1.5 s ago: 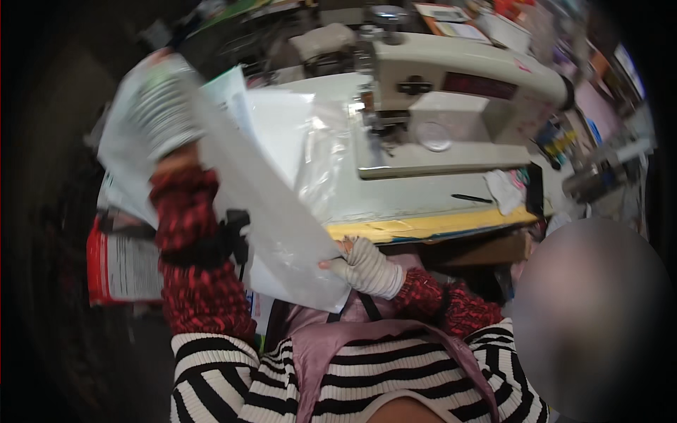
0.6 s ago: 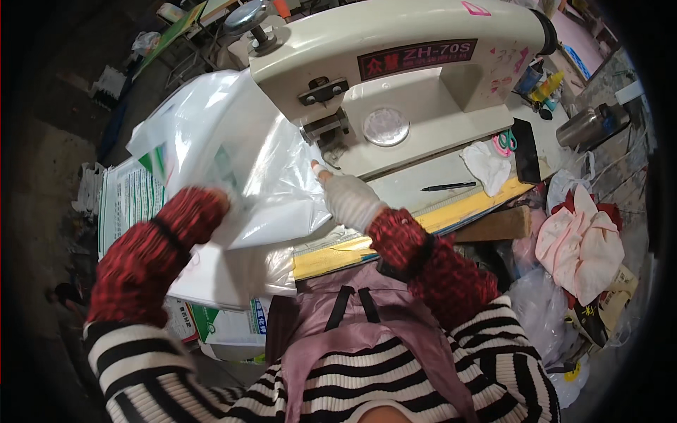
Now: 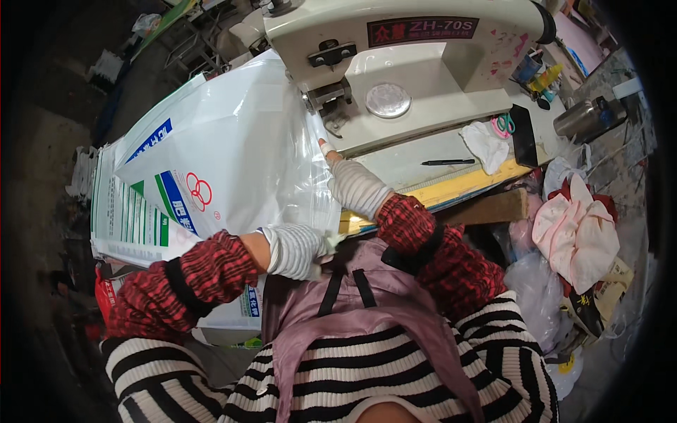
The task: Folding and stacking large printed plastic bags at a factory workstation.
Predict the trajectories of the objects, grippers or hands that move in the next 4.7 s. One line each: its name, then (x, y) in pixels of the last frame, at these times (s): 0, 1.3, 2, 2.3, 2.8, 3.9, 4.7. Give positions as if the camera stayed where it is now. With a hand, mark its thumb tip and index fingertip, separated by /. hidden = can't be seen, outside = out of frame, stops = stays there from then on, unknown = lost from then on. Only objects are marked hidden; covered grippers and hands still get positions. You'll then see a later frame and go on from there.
white printed plastic bag: (217, 164) (214, 118) (225, 159) (222, 143) (211, 165) (218, 171) (219, 172)
left hand: (319, 267)/(324, 250) (297, 181)/(316, 187) (356, 262)/(352, 251) (330, 224)/(327, 208) (336, 223)/(335, 223) (330, 197)/(322, 191) (333, 213)/(326, 194)
right hand: (332, 182)/(324, 142) (325, 181)/(332, 143) (327, 170)/(326, 136) (337, 203)/(336, 174) (330, 188)/(326, 150) (347, 233)/(335, 216) (349, 194)/(337, 194)

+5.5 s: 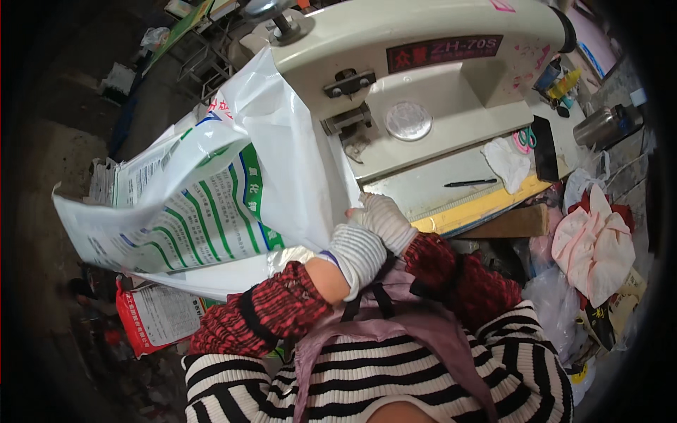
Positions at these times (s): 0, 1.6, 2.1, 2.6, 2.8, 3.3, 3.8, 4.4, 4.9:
white printed plastic bag: (227, 190) (180, 176) (181, 243) (188, 257) (191, 247) (186, 246) (189, 271) (199, 277) (207, 279)
left hand: (370, 257)/(367, 253) (108, 266)/(105, 253) (207, 323)/(224, 300) (245, 327)/(253, 321) (246, 332)/(250, 330) (259, 331)/(266, 324) (260, 342)/(268, 338) (258, 353)/(275, 343) (270, 352)/(283, 344)
right hand: (348, 212)/(361, 204) (331, 243)/(327, 228) (268, 364)/(244, 347) (297, 287)/(292, 274) (271, 277)/(264, 251) (268, 250)/(259, 240) (247, 214)/(256, 201) (274, 233)/(282, 220) (320, 257)/(328, 233)

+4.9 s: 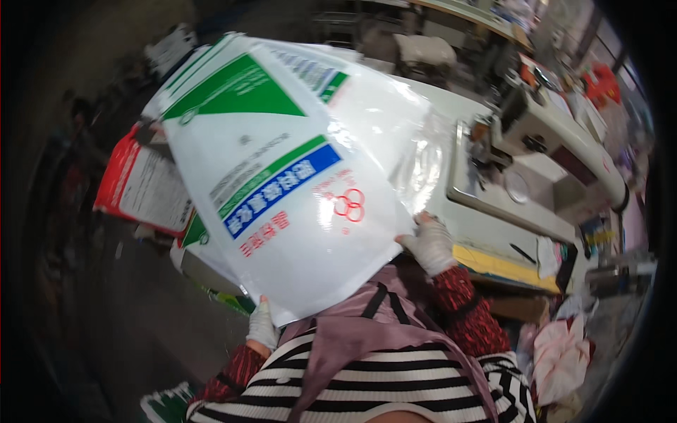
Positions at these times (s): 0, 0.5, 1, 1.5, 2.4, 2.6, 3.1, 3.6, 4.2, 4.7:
white printed plastic bag: (280, 185) (197, 273) (241, 246) (245, 240) (256, 235) stops
white printed plastic bag: (338, 90) (338, 90) (338, 90) (338, 90) (338, 90) (338, 90) (316, 120) (311, 115) (302, 120) (322, 154)
left hand: (260, 297)/(273, 297) (247, 352)/(248, 357) (276, 311)/(278, 314) (273, 307)/(271, 308) (250, 350)/(238, 345) (225, 318)/(219, 303) (396, 195)/(390, 186) (392, 186)/(386, 187) (359, 143)/(348, 151) (298, 216)/(291, 213)
right hand: (398, 237)/(415, 224) (305, 281)/(315, 274) (341, 261)/(346, 262) (337, 276)/(340, 261) (374, 275)/(372, 263) (394, 256)/(390, 250) (430, 209)/(426, 206) (404, 188)/(401, 191) (427, 207)/(429, 203) (398, 192)/(401, 171)

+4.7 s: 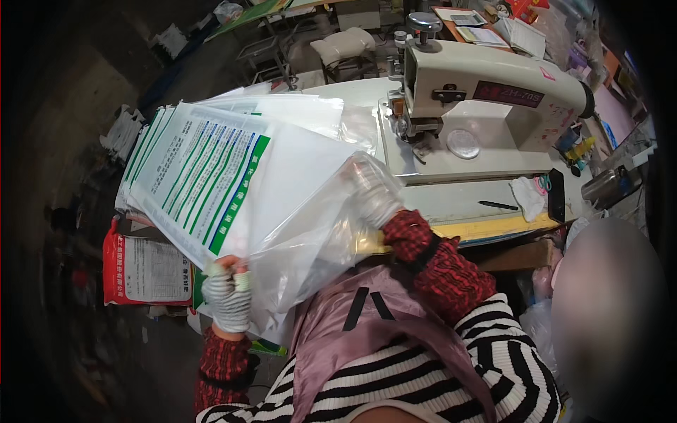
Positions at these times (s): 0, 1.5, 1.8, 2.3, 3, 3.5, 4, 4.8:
white printed plastic bag: (243, 201) (221, 227) (222, 229) (219, 239) (241, 214) (289, 195) (281, 125) (304, 141)
left hand: (243, 261)/(237, 261) (301, 285)/(296, 278) (222, 291)/(217, 285) (153, 324)/(157, 312) (129, 127)/(134, 122) (375, 121)/(370, 122) (344, 142)/(339, 136) (385, 232)/(385, 228)
right hand: (342, 199)/(337, 178) (325, 219)/(319, 222) (348, 239)/(339, 239) (341, 233)/(334, 233) (358, 271)/(349, 261) (433, 302)/(438, 272) (404, 201)/(404, 178) (402, 204)/(405, 167)

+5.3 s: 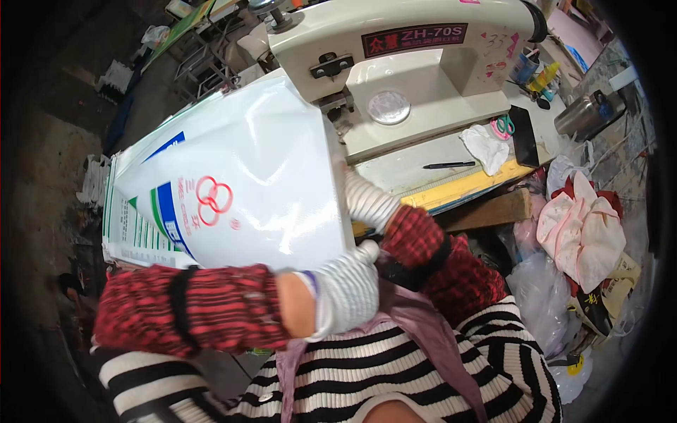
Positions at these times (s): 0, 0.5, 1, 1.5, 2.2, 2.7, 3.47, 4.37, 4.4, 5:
white printed plastic bag: (233, 180) (234, 150) (231, 129) (244, 113) (231, 150) (234, 162) (232, 167) (190, 148) (187, 154) (100, 240)
left hand: (357, 283)/(370, 275) (302, 264)/(307, 265) (317, 252)/(311, 242) (315, 191)/(316, 185) (288, 142)/(293, 143) (314, 192)/(308, 178) (356, 243)/(352, 237) (327, 206)/(325, 193) (316, 213)/(318, 203) (122, 250)/(130, 242)
right hand: (338, 206)/(335, 169) (325, 168)/(327, 141) (323, 171)/(331, 139) (332, 205)/(332, 169) (329, 213)/(327, 200) (332, 232)/(327, 223) (330, 217)/(337, 211) (252, 126)/(262, 108) (249, 126)/(258, 107) (265, 252)/(262, 240)

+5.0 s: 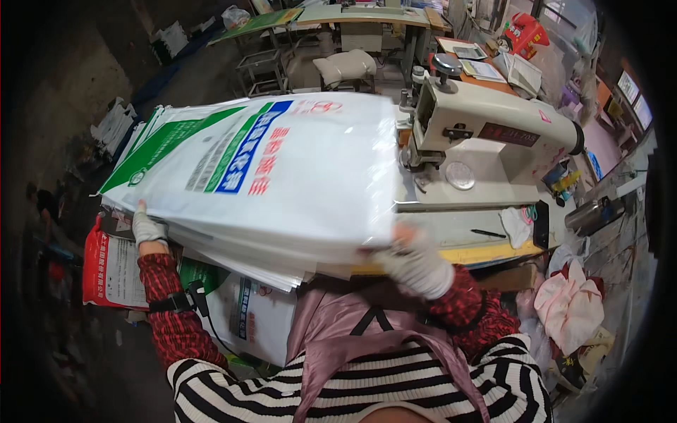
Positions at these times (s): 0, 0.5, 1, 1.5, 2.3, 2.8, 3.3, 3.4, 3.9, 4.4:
white printed plastic bag: (254, 164) (249, 200) (264, 232) (242, 229) (183, 309) (228, 309) (227, 291) stops
white printed plastic bag: (230, 181) (230, 181) (230, 181) (230, 181) (230, 181) (230, 181) (230, 181) (230, 181) (247, 180) (235, 186)
left hand: (147, 200)/(157, 197) (264, 277)/(286, 269) (242, 324)/(249, 318) (262, 340)/(273, 331) (254, 383)/(254, 385) (276, 368)/(277, 368) (205, 290)/(203, 289) (215, 240)/(210, 235) (344, 205)/(338, 201) (345, 207)/(339, 204)
right hand: (374, 254)/(375, 243) (297, 299)/(289, 283) (343, 208)/(335, 198) (366, 195)/(367, 189) (297, 303)/(306, 297) (314, 289)/(307, 286) (313, 306)/(311, 303) (324, 287)/(324, 289) (372, 209)/(370, 213) (352, 205)/(349, 204)

